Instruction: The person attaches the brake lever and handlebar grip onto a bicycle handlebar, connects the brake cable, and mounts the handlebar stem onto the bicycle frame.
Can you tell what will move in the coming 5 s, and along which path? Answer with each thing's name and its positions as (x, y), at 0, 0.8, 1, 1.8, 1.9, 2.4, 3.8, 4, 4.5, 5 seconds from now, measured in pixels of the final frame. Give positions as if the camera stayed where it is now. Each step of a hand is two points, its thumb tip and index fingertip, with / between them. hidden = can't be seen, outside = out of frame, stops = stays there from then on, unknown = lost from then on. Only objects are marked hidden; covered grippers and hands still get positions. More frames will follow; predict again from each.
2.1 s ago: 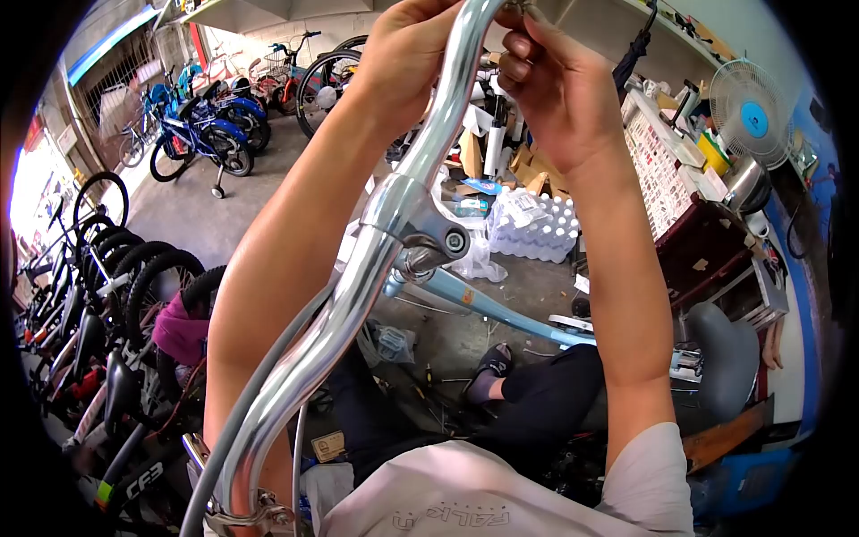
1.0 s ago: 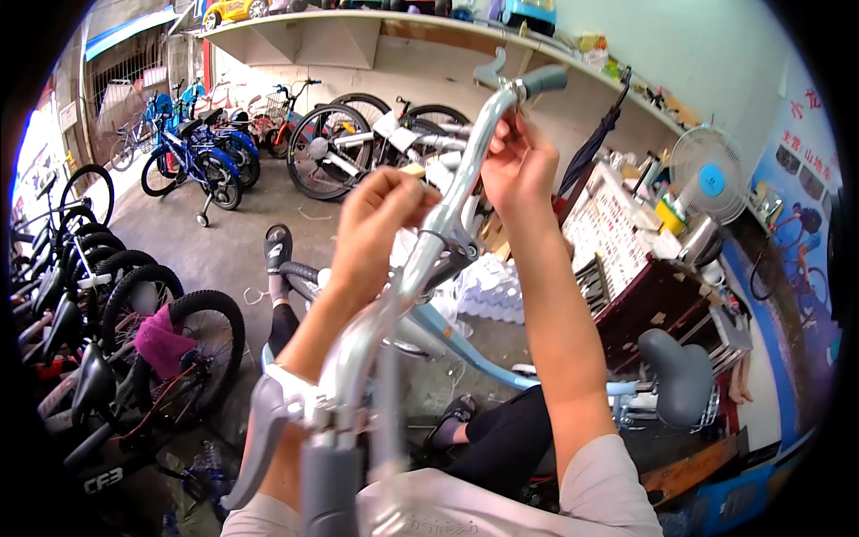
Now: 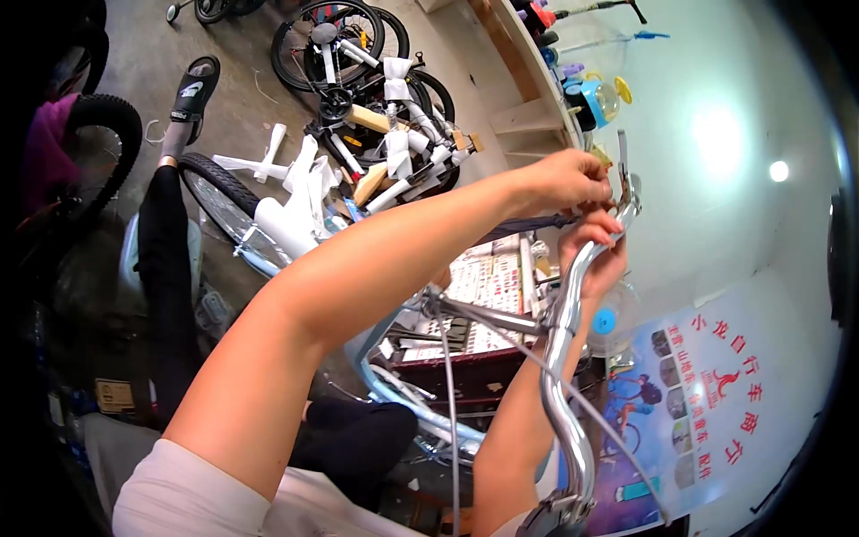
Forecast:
light blue bicycle with chrome handlebar: (396, 322) (403, 310) stops

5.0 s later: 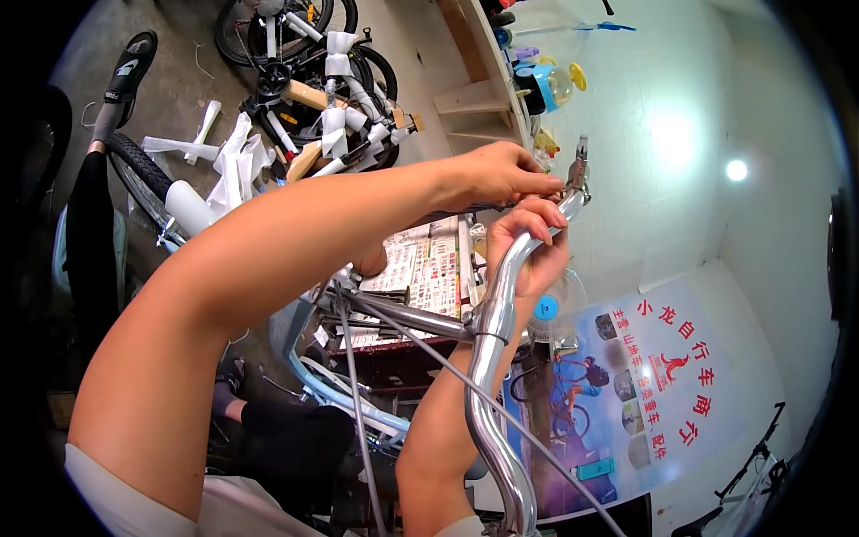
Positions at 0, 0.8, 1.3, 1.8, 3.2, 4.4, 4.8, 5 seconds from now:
light blue bicycle with chrome handlebar: (306, 306) (307, 307) (302, 307) (309, 308) (370, 361) (334, 341) (336, 342) (336, 348)
left hand: (565, 184)/(547, 188) (564, 181)/(551, 179) (563, 183)/(554, 187) (567, 184)/(556, 188) (587, 168)/(569, 177) (564, 182)/(549, 188) (558, 187)/(551, 187) (566, 185)/(555, 194)
right hand: (564, 208)/(562, 199) (565, 208)/(566, 198) (561, 209)/(561, 200) (561, 207)/(559, 189) (559, 205)/(552, 192) (547, 198)/(542, 187) stops

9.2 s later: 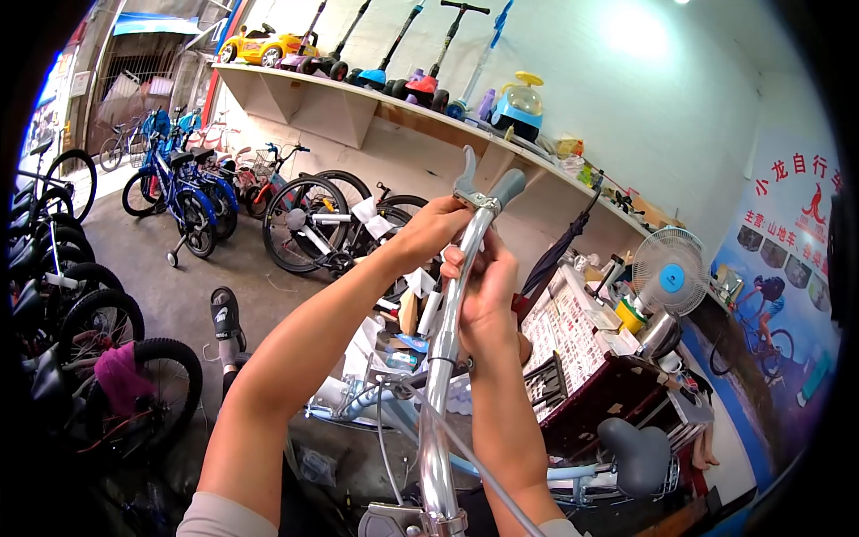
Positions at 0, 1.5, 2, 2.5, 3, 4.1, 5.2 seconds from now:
light blue bicycle with chrome handlebar: (392, 409) (465, 430) (436, 385) (421, 389) (416, 397) (490, 422) (504, 411)
left hand: (474, 210)/(481, 218) (489, 401)/(509, 381) (277, 345)/(267, 335) (293, 348)/(285, 336) (310, 351)/(297, 338) (389, 446)/(395, 433) (451, 317)/(423, 291)
right hand: (490, 225)/(475, 224) (511, 192)/(501, 206) (536, 275)/(535, 259) (493, 278)/(481, 269) (482, 256)/(480, 251) (545, 464)/(551, 455) (604, 450)/(625, 439)

